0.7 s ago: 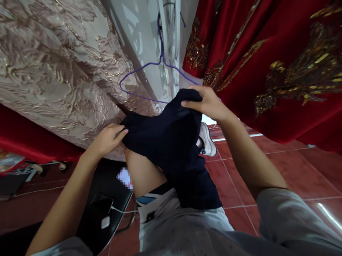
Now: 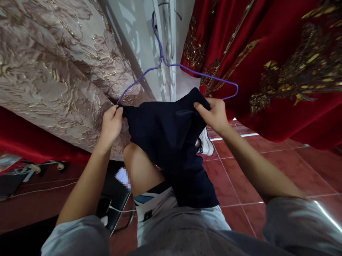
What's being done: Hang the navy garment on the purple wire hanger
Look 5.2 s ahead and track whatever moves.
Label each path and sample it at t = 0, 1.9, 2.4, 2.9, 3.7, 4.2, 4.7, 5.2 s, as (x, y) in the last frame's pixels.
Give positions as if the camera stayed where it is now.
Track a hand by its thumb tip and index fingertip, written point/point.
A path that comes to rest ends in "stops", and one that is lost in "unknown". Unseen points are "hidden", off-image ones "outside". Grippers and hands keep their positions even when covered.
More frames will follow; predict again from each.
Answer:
navy garment: (170, 135) (182, 100) (158, 163) (168, 124) (171, 109) (174, 119) (175, 117) (172, 116)
purple wire hanger: (162, 71) (149, 57) (125, 133) (194, 75) (183, 44) (174, 69) stops
right hand: (196, 104)/(208, 112) (251, 37)/(225, 59) (174, 129)/(168, 104) (209, 116)/(222, 89) (215, 95)/(228, 54) (194, 120)/(202, 103) (177, 142)/(179, 153) (180, 116)/(178, 128)

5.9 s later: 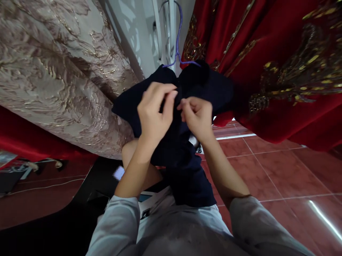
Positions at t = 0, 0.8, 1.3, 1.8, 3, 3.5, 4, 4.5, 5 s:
navy garment: (176, 121) (179, 151) (182, 153) (177, 150) (183, 136) (191, 128) (193, 117) (186, 133) (158, 153)
purple wire hanger: (177, 65) (177, 65) (177, 65) (177, 65) (175, 66) (173, 63) (174, 63) (142, 67) (123, 127)
left hand: (167, 90)/(162, 91) (173, 124)/(175, 126) (167, 143)/(162, 141) (158, 143)/(155, 146) (141, 94)/(147, 93) (148, 76)/(150, 73) (149, 79)/(149, 82) (145, 85)/(153, 86) (121, 133)/(119, 140)
right hand: (181, 100)/(179, 113) (177, 140)/(182, 128) (185, 132)/(186, 129) (177, 100)/(177, 105) (227, 110)/(251, 76) (237, 80)/(233, 88) unknown

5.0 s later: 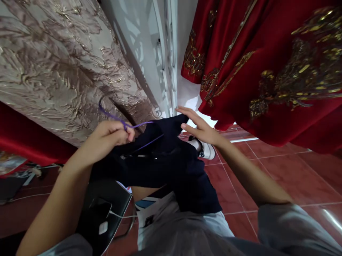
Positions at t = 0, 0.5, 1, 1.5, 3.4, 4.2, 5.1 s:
navy garment: (163, 156) (174, 127) (174, 129) (170, 124) (177, 130) (180, 168) (175, 142)
purple wire hanger: (131, 131) (148, 74) (164, 71) (161, 77) (161, 77) (161, 77) (170, 78)
left hand: (129, 137)/(126, 143) (147, 125)/(153, 116) (159, 130)/(157, 118) (167, 143)/(154, 136) unknown
right hand: (182, 126)/(178, 113) (219, 70)/(219, 84) (238, 77)/(233, 90) (174, 145)/(174, 154) (171, 141)/(173, 150) (167, 150)/(165, 152) (194, 110)/(203, 116)

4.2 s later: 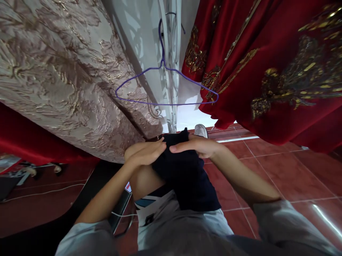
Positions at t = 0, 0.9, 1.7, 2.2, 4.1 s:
navy garment: (182, 167) (176, 141) (196, 125) (191, 114) (183, 127)
purple wire hanger: (164, 74) (172, 74) (167, 72) (169, 67) (202, 78)
left hand: (167, 143)/(169, 152) (131, 127)/(132, 129) (141, 87)/(141, 87) (137, 86)/(138, 90) (140, 130)/(163, 130)
right hand: (170, 149)/(167, 151) (196, 108)/(205, 114) unknown

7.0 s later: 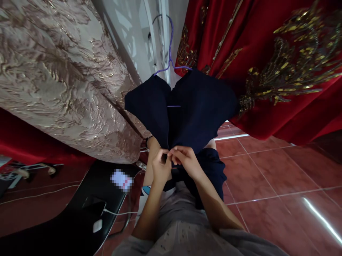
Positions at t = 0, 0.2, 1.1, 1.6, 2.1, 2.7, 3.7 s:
navy garment: (176, 117) (175, 116) (186, 101) (179, 110) (191, 123) (185, 161) (179, 143)
left hand: (169, 154)/(170, 157) (176, 148)/(175, 151) (171, 109)/(172, 108) (124, 82)/(130, 94) (152, 128)/(157, 132) (167, 131)/(171, 137) (130, 102)/(136, 97)
right hand: (170, 149)/(170, 157) (179, 95)/(174, 108) (179, 107)/(178, 119) (176, 121)/(178, 129) (191, 139)/(189, 147) (173, 145)/(170, 146) (181, 108)/(186, 117)

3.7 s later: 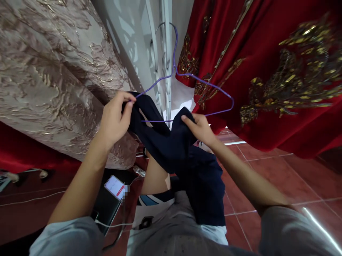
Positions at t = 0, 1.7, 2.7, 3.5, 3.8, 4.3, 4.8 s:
navy garment: (179, 153) (191, 154) (173, 123) (180, 125) (181, 127) (177, 126) (174, 129)
purple wire hanger: (175, 80) (141, 92) (142, 67) (162, 84) stops
left hand: (128, 109)/(135, 104) (154, 100)/(157, 98) (126, 120)/(122, 102) (165, 154)/(165, 148) (174, 160)/(174, 153) (171, 160)/(171, 162) (174, 154)/(171, 158)
right hand: (182, 116)/(187, 126) (210, 157)/(200, 149) (220, 69)/(216, 70) (181, 150)/(183, 158) (181, 151)/(182, 161) (171, 160)/(173, 168) (170, 91)/(164, 110)

